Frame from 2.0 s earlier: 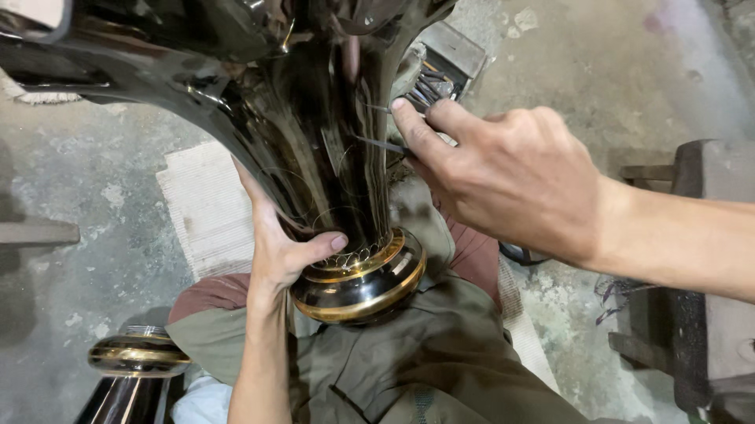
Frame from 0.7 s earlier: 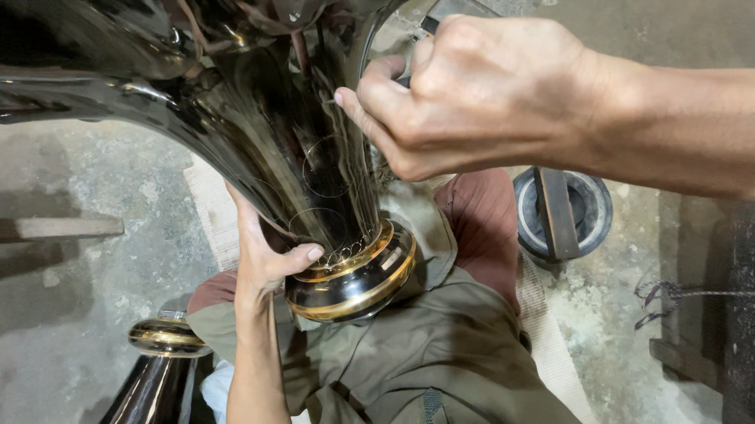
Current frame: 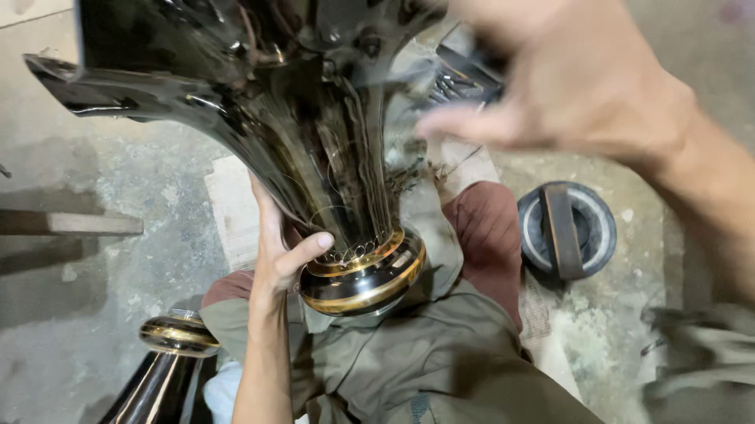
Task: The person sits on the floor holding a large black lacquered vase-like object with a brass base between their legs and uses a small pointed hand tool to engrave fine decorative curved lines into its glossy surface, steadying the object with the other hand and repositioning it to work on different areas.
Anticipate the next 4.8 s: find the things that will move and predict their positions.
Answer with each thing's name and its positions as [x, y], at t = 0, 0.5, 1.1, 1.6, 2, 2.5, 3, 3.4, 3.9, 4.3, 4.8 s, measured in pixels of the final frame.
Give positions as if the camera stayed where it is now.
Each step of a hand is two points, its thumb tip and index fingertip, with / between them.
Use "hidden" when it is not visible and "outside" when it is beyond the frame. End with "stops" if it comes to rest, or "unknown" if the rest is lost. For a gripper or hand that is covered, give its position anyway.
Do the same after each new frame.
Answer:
black flared vase with gold-banded base: [316, 135] [315, 136] [322, 154] [314, 144] [289, 150] [290, 146] [294, 147] stops
dark metal divider compass: [472, 68] [362, 13] [212, 130] [414, 161] [392, 154] [371, 149] [341, 149] [327, 148] [330, 149] [323, 151] [324, 153]
left hand: [328, 242]/[259, 152] [320, 230]/[273, 148] [295, 221]/[311, 155] [288, 229]/[278, 148] [309, 226]/[225, 154] [341, 190]/[332, 131] [345, 192]/[335, 135] [345, 192]/[336, 140] [344, 192]/[336, 137] [346, 192]/[337, 137] [345, 193]/[340, 142]
right hand: [440, 111]/[448, 37] outside [226, 121]/[172, 68] [414, 182]/[402, 115] [398, 181]/[411, 134] [383, 172]/[373, 132] [359, 172]/[337, 141] [358, 171]/[331, 148] [361, 176]/[333, 150] [354, 177]/[323, 153] [357, 174]/[334, 158]

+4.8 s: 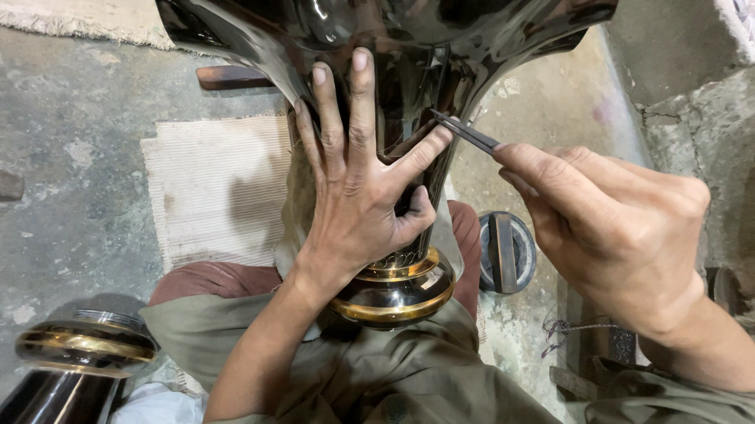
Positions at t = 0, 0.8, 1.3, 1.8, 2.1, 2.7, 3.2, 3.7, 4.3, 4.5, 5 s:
dark metal divider compass: [484, 141] [459, 148] [460, 148] [449, 141] [478, 138] [476, 137] [472, 139] [474, 151] [468, 157] [467, 156] [480, 151]
left hand: [420, 186]/[452, 136] [421, 185]/[458, 123] [424, 181]/[457, 122] [422, 185]/[454, 129] [423, 186]/[457, 130] [418, 186]/[458, 126] [420, 188]/[458, 128] [395, 198]/[315, 124] [356, 221]/[359, 148] [357, 225]/[359, 150] [353, 216]/[358, 148]
right hand: [513, 168]/[505, 148] [493, 188]/[468, 148] [484, 189]/[464, 144] [497, 169]/[467, 138] [523, 175]/[498, 140] [523, 180]/[494, 135] [524, 174]/[487, 139] [504, 196]/[461, 126] [502, 204]/[453, 129] [486, 216]/[467, 136] [489, 206]/[471, 153]

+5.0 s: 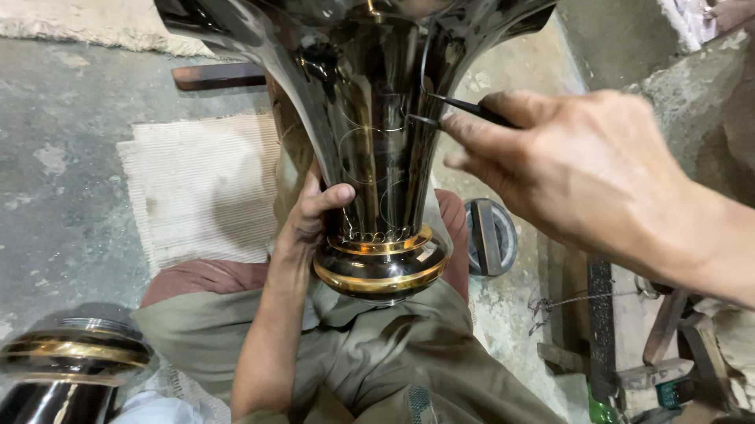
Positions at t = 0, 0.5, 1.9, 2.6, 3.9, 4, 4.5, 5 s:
black flared vase with gold-banded base: [370, 115] [369, 120] [355, 128] [351, 129] [382, 107] [385, 106] [370, 117] [385, 114]
dark metal divider compass: [466, 115] [461, 130] [475, 106] hidden [545, 5] outside [516, 45] [514, 130]
left hand: [347, 193]/[344, 133] [349, 202]/[345, 143] [332, 215]/[341, 171] [336, 214]/[344, 171] [366, 202]/[314, 118] [355, 196]/[320, 123] [359, 191]/[301, 101] [413, 178]/[406, 139]
right hand: [478, 166]/[457, 119] [469, 164]/[478, 107] [524, 114]/[482, 92] [528, 108]/[553, 100] outside/[526, 4] outside [515, 52]/[531, 17] [512, 148]/[532, 99]

